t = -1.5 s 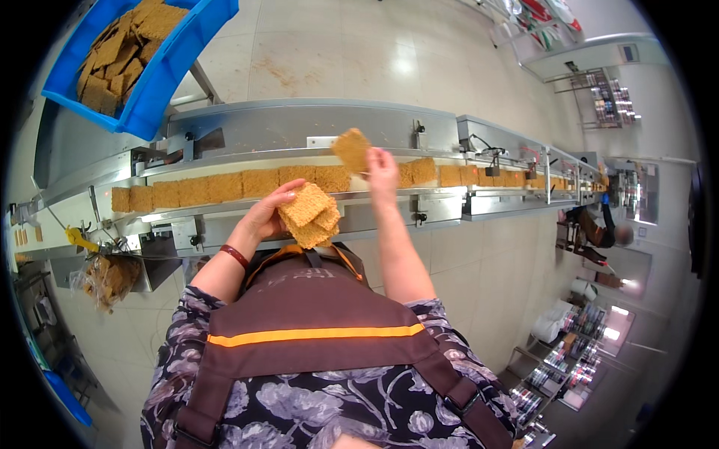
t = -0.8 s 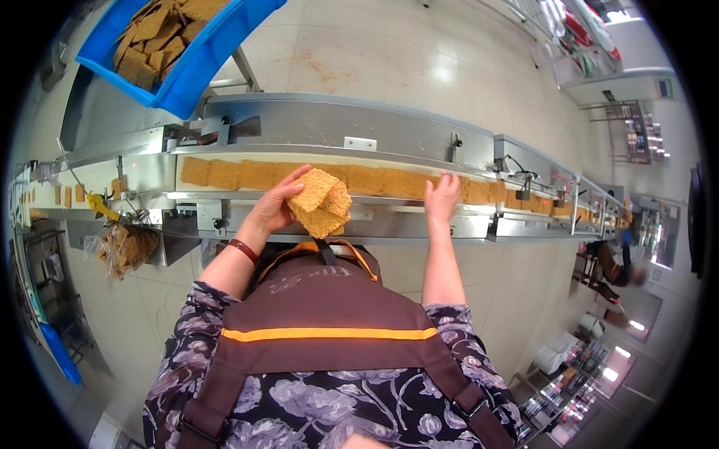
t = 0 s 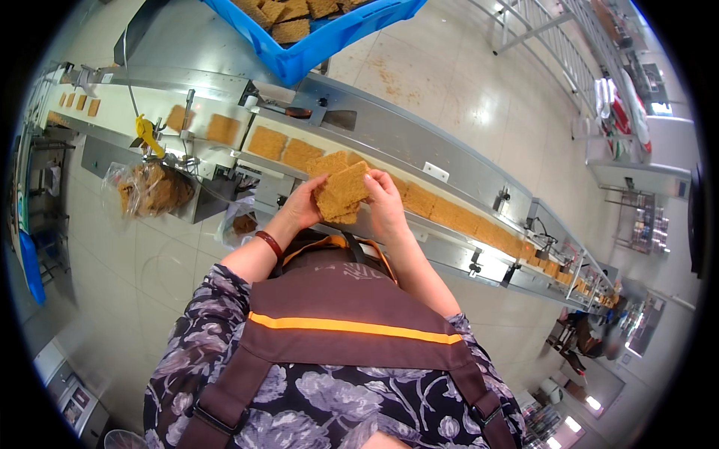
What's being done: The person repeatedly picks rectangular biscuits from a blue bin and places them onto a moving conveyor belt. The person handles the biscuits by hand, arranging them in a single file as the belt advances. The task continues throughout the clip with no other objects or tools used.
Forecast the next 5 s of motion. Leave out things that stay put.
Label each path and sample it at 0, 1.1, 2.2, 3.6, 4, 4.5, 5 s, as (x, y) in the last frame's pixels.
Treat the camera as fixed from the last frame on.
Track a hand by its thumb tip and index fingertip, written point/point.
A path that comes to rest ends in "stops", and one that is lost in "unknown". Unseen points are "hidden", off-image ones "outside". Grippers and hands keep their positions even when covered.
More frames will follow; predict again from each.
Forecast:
stack of golden rectangular biscuits: (335, 193) (319, 180) (331, 195) (305, 193) (308, 193) (307, 193) (327, 195)
golden rectangular biscuit: (344, 187) (404, 191) hidden hidden hidden hidden hidden
golden rectangular biscuit: hidden hidden (326, 163) (339, 178) (357, 173) hidden hidden
left hand: (324, 173)/(341, 174) (305, 167)/(321, 164) (327, 192)/(334, 176) (289, 171)/(308, 175) (290, 178)/(306, 178) (289, 178)/(301, 178) (308, 178)/(321, 179)
right hand: (369, 177)/(367, 175) (398, 202)/(406, 195) (342, 161)/(341, 158) (359, 183)/(356, 182) (354, 177)/(357, 176) (363, 165)/(378, 165) (406, 177)/(423, 181)

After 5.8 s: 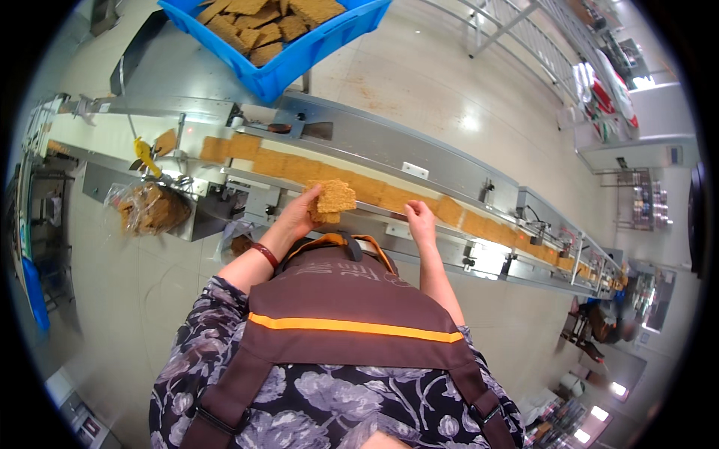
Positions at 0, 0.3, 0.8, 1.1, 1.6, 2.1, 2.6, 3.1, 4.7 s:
stack of golden rectangular biscuits: (333, 201) (313, 203) (282, 205) (254, 210) (279, 194) (304, 194) (311, 206) (336, 207) hidden
golden rectangular biscuit: (336, 196) (321, 196) (287, 195) (285, 167) hidden hidden hidden hidden hidden
golden rectangular biscuit: hidden hidden hidden (253, 204) (279, 190) (319, 183) (351, 182) hidden hidden
left hand: (318, 186)/(329, 187) (302, 188)/(315, 187) (261, 191)/(278, 188) (234, 198)/(254, 194) (259, 182)/(281, 182) (287, 183)/(298, 179) (298, 198)/(305, 190) (324, 195)/(330, 187) (328, 208)/(335, 186)
right hand: (405, 207)/(409, 203) (341, 199)/(343, 196) (307, 188)/(309, 192) (296, 165)/(297, 169) (304, 186)/(308, 184) (321, 194)/(340, 178) (361, 181)/(367, 171) (354, 201)/(357, 199) (352, 213)/(357, 196)

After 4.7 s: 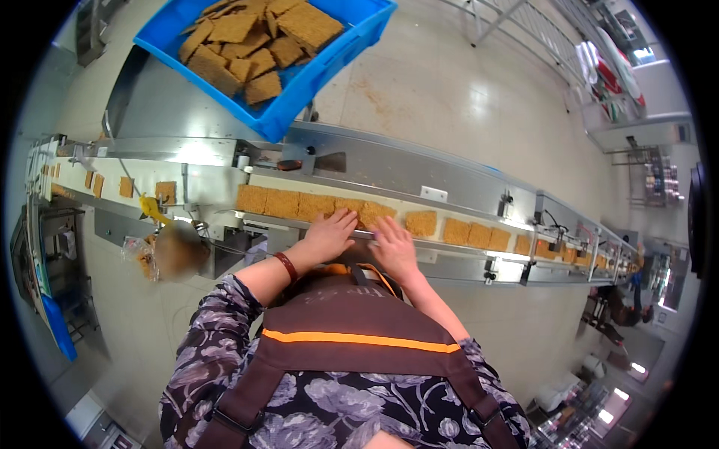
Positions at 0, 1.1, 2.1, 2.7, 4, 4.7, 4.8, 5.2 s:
stack of golden rectangular biscuits: hidden hidden hidden hidden (235, 84) (268, 79) (265, 77) (253, 28)
left hand: (350, 240)/(355, 217) (380, 253)/(383, 241) (132, 179)/(125, 169) (238, 75)/(248, 76) (227, 73)/(247, 64) (270, 85)/(265, 82) (269, 81)/(265, 80) (253, 46)/(243, 18)
right hand: (375, 244)/(378, 227) (463, 239)/(469, 241) (331, 231)/(333, 224) (358, 253)/(363, 249) (356, 254)/(361, 249) (360, 256)/(365, 251) (364, 256)/(368, 252) (390, 247)/(393, 245)

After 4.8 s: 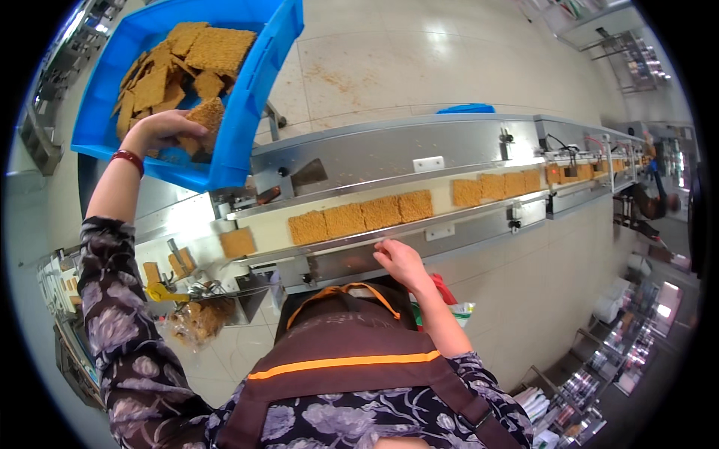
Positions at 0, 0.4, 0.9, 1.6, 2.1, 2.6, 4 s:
stack of golden rectangular biscuits: (202, 125) (157, 93) (371, 223) (401, 230) (381, 229) (354, 248) (349, 232)
golden rectangular biscuit: hidden hidden hidden (402, 237) (487, 180) (468, 184) hidden
left hand: (206, 128)/(205, 125) (166, 109)/(142, 89) (369, 231)/(366, 213) (367, 223)/(386, 210) (362, 225)/(374, 215) (332, 247)/(345, 234) (327, 229)/(340, 217)
right hand: (378, 255)/(382, 248) (401, 237)/(404, 232) (404, 213)/(403, 206) (431, 226)/(426, 217) (502, 175)/(502, 176) (481, 184)/(479, 184) (389, 225)/(398, 197)

